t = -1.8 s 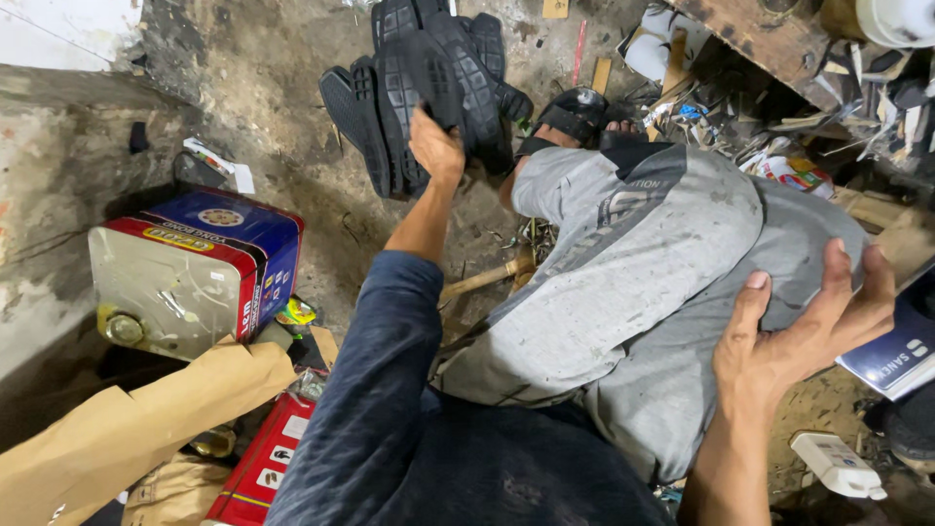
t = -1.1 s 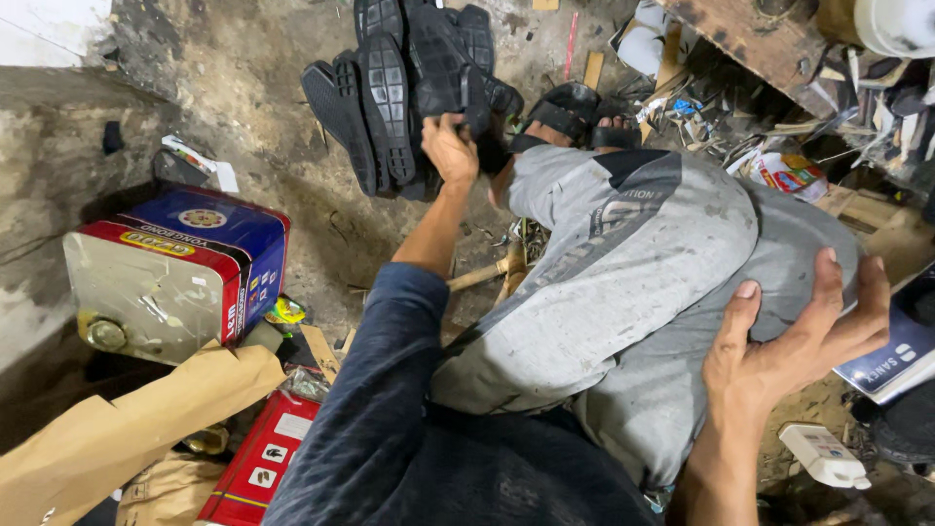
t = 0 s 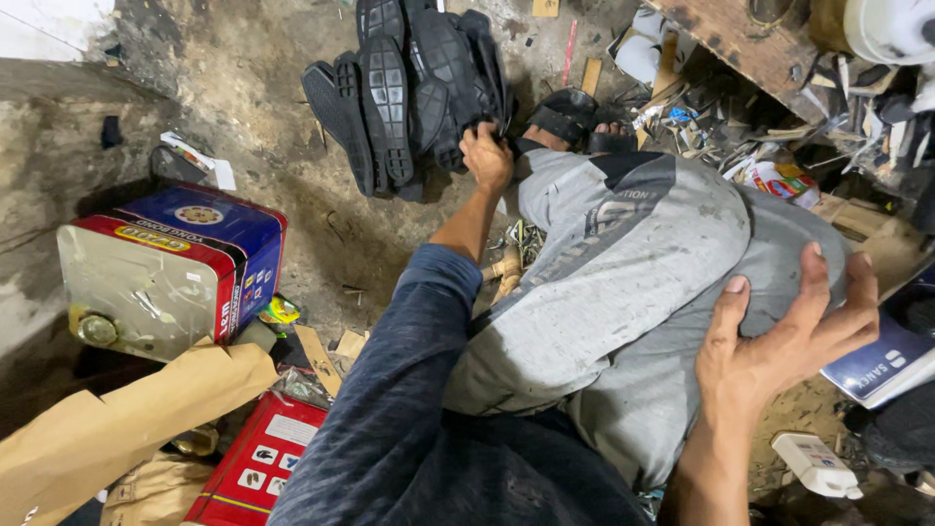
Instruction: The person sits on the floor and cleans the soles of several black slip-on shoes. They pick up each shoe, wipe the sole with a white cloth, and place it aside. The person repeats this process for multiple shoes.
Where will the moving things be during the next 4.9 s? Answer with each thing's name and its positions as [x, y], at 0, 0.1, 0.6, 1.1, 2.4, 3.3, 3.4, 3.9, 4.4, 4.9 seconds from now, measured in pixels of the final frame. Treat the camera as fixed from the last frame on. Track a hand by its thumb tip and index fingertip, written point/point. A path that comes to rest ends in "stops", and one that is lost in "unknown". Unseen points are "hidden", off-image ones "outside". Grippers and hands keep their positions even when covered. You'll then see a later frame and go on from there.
stack of black rubber soles: hidden hidden [366, 90] [362, 131] [487, 198] [751, 395] [746, 400] [743, 320] [709, 314] [660, 340]
left hand: [506, 134]/[493, 110] [504, 131]/[498, 103] [379, 115]/[354, 104] [384, 122]/[367, 116] [510, 239]/[464, 218] [619, 447]/[642, 361] [611, 439]/[636, 354] [655, 333]/[651, 265] [495, 198]/[497, 177] [362, 95]/[384, 102]
right hand: [740, 276]/[807, 253] [739, 275]/[806, 254] [741, 278]/[805, 257] [737, 278]/[803, 255] [748, 278]/[806, 253] [786, 453]/[773, 347] [773, 449]/[779, 348] [801, 343]/[792, 295] [764, 346]/[766, 331] [746, 368]/[703, 318]

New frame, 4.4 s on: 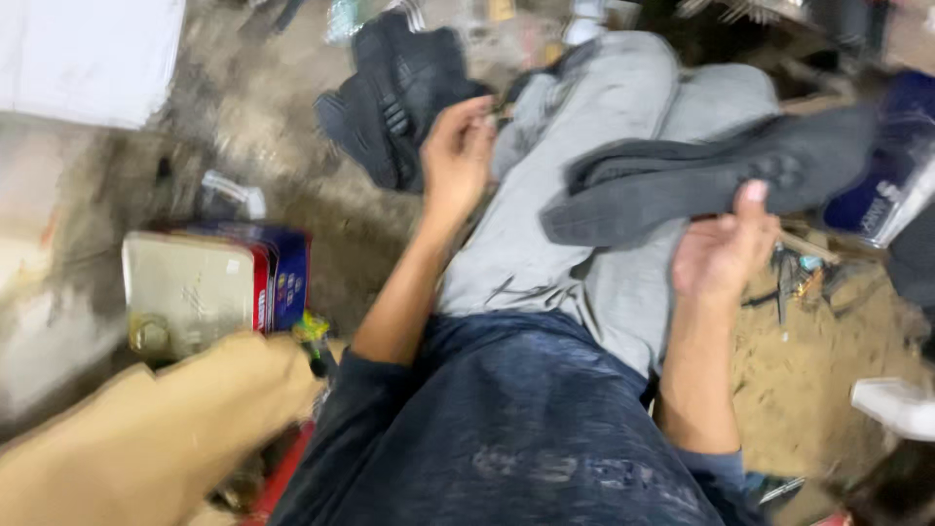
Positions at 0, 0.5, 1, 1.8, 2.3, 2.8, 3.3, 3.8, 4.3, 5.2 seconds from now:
stack of black rubber soles: [701, 178] [681, 195] [696, 215] [633, 148] [639, 163] [695, 166] stops
black rubber sole: hidden [366, 81] [356, 80] [406, 79] [466, 74] [529, 64] [548, 68] [550, 64] [555, 56] [527, 54]
left hand: [486, 130]/[485, 114] [366, 109]/[386, 116] [362, 93]/[371, 100] [392, 160]/[400, 115] [453, 98]/[457, 86] [501, 114]/[549, 64] [528, 116]/[553, 67] [544, 145]/[550, 68] [528, 144]/[541, 91] [510, 136]/[502, 76]
right hand: [759, 183]/[759, 177] [752, 215]/[696, 180] [761, 216]/[705, 166] [660, 160]/[645, 133] [646, 156]/[652, 129] [717, 162]/[712, 126] stops

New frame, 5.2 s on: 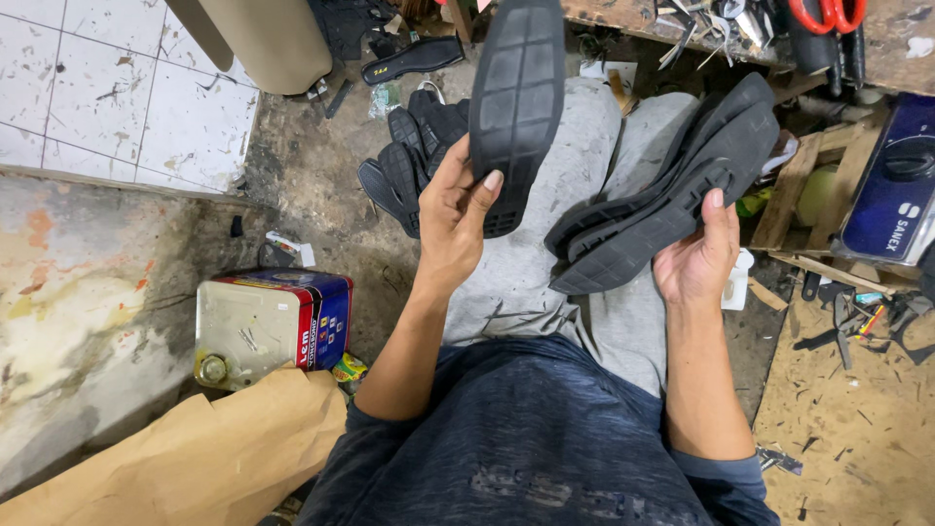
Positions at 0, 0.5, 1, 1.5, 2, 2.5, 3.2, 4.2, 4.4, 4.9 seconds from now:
stack of black rubber soles: [672, 190] [673, 190] [668, 196] [686, 201] [629, 176] [550, 133] stops
black rubber sole: [514, 110] [487, 120] [425, 178] stops
black rubber sole: hidden hidden hidden hidden hidden [583, 218] [586, 307] [620, 294] [608, 300] [525, 307]
left hand: [497, 179]/[488, 129] [474, 158]/[469, 101] [402, 151]/[364, 107] [663, 249]/[665, 181] [571, 185]/[564, 142] [485, 228]/[491, 215] [580, 271]/[632, 254] [625, 263]/[666, 260] [614, 268]/[655, 271] [516, 281]/[571, 257]
right hand: [718, 193]/[709, 165] [723, 191]/[716, 160] [713, 198]/[708, 167] [777, 186]/[745, 159] [724, 222]/[760, 191] [690, 227]/[704, 221] [709, 256]/[714, 252] [728, 251]/[734, 248] [735, 255]/[742, 249] [765, 167]/[778, 162]

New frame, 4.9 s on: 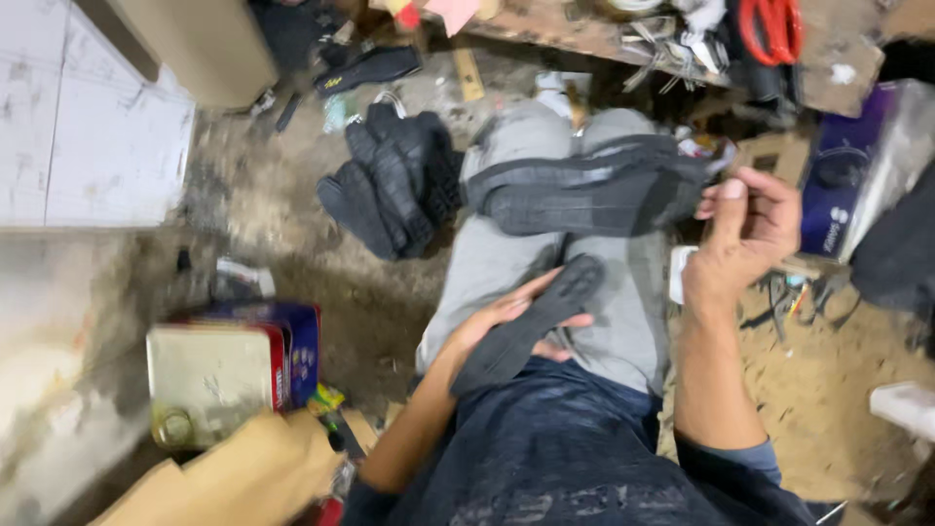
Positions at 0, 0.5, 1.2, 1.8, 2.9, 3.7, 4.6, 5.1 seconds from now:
stack of black rubber soles: [584, 190] [584, 190] [584, 190] [584, 190] [482, 161] [430, 182] [465, 188] [437, 199]
black rubber sole: [529, 324] [460, 337] [466, 338] [447, 337] [405, 132] [354, 155] [407, 145] [352, 164]
left hand: [521, 302]/[564, 271] [441, 313]/[493, 297] [443, 322]/[486, 311] [419, 324]/[465, 305] [389, 165]/[393, 116] [345, 186]/[343, 139] [389, 177]/[399, 132] [342, 195]/[344, 156]
right hand: [736, 180]/[746, 175] [593, 265]/[592, 261] [572, 293]/[570, 285] [574, 329]/[574, 331] [610, 330]/[608, 324] [614, 343]/[610, 336] [614, 286]/[612, 280] [665, 255]/[674, 246]

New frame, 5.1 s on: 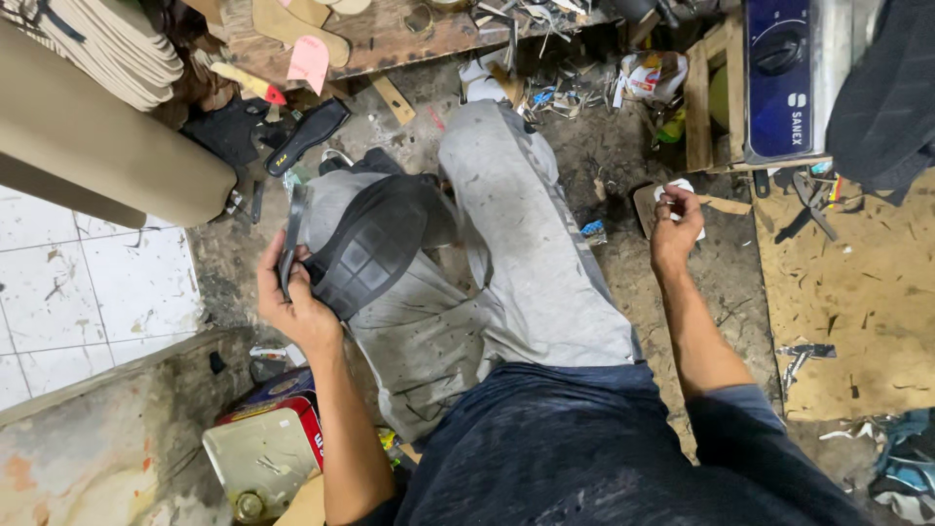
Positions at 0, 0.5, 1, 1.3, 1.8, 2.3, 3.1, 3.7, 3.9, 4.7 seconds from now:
stack of black rubber soles: [373, 245] [386, 245] [334, 245] [314, 247] [325, 210] [480, 208] [444, 205] [463, 220] [467, 220] [503, 218]
black rubber sole: [292, 241] [312, 239] [229, 240] [194, 246] [215, 195] [411, 159] [373, 154] [382, 173] [395, 179] [444, 183]
small white plastic jug: [678, 210] [676, 215] [650, 212] [649, 272] [727, 275] stops
left hand: [294, 271]/[281, 237] [308, 283]/[287, 240] [245, 282]/[229, 251] [222, 289]/[217, 263] [234, 250]/[216, 210] [421, 217]/[357, 159] [387, 205]/[323, 155] [387, 207]/[353, 170] [387, 210]/[374, 171] [429, 219]/[424, 168]
right hand: [662, 198]/[667, 185] [640, 206]/[657, 182] [648, 226]/[675, 207] [653, 270]/[681, 260] [704, 277]/[745, 275] [704, 300]/[726, 297] [614, 361]/[618, 349] [617, 349]/[620, 343] [683, 294]/[685, 290] outside

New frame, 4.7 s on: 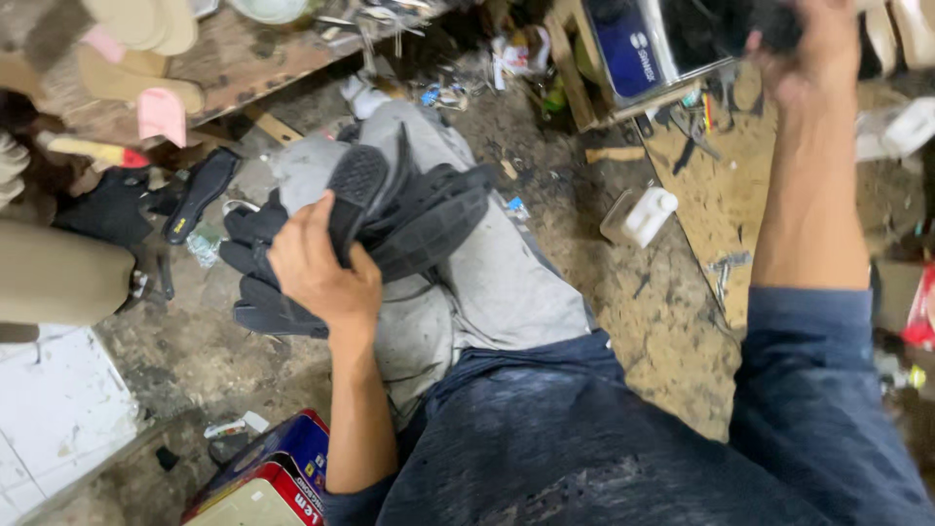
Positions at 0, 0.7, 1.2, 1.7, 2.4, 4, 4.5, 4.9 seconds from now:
stack of black rubber soles: [421, 219] [388, 240] [388, 240] [388, 240] [388, 240] [414, 200] [408, 212] [408, 212]
black rubber sole: [352, 202] [470, 331] [479, 322] [481, 318] [495, 309] [454, 306] [494, 304] [473, 313]
left hand: [349, 242]/[326, 193] [484, 334]/[507, 313] [493, 306]/[506, 271] [496, 303]/[511, 265] [512, 292]/[526, 253] [383, 219]/[373, 179] [496, 323]/[482, 281] [470, 345]/[459, 326]
right hand: [773, 1]/outside [615, 46]/[627, 4] [474, 22]/outside outside outside outside unknown

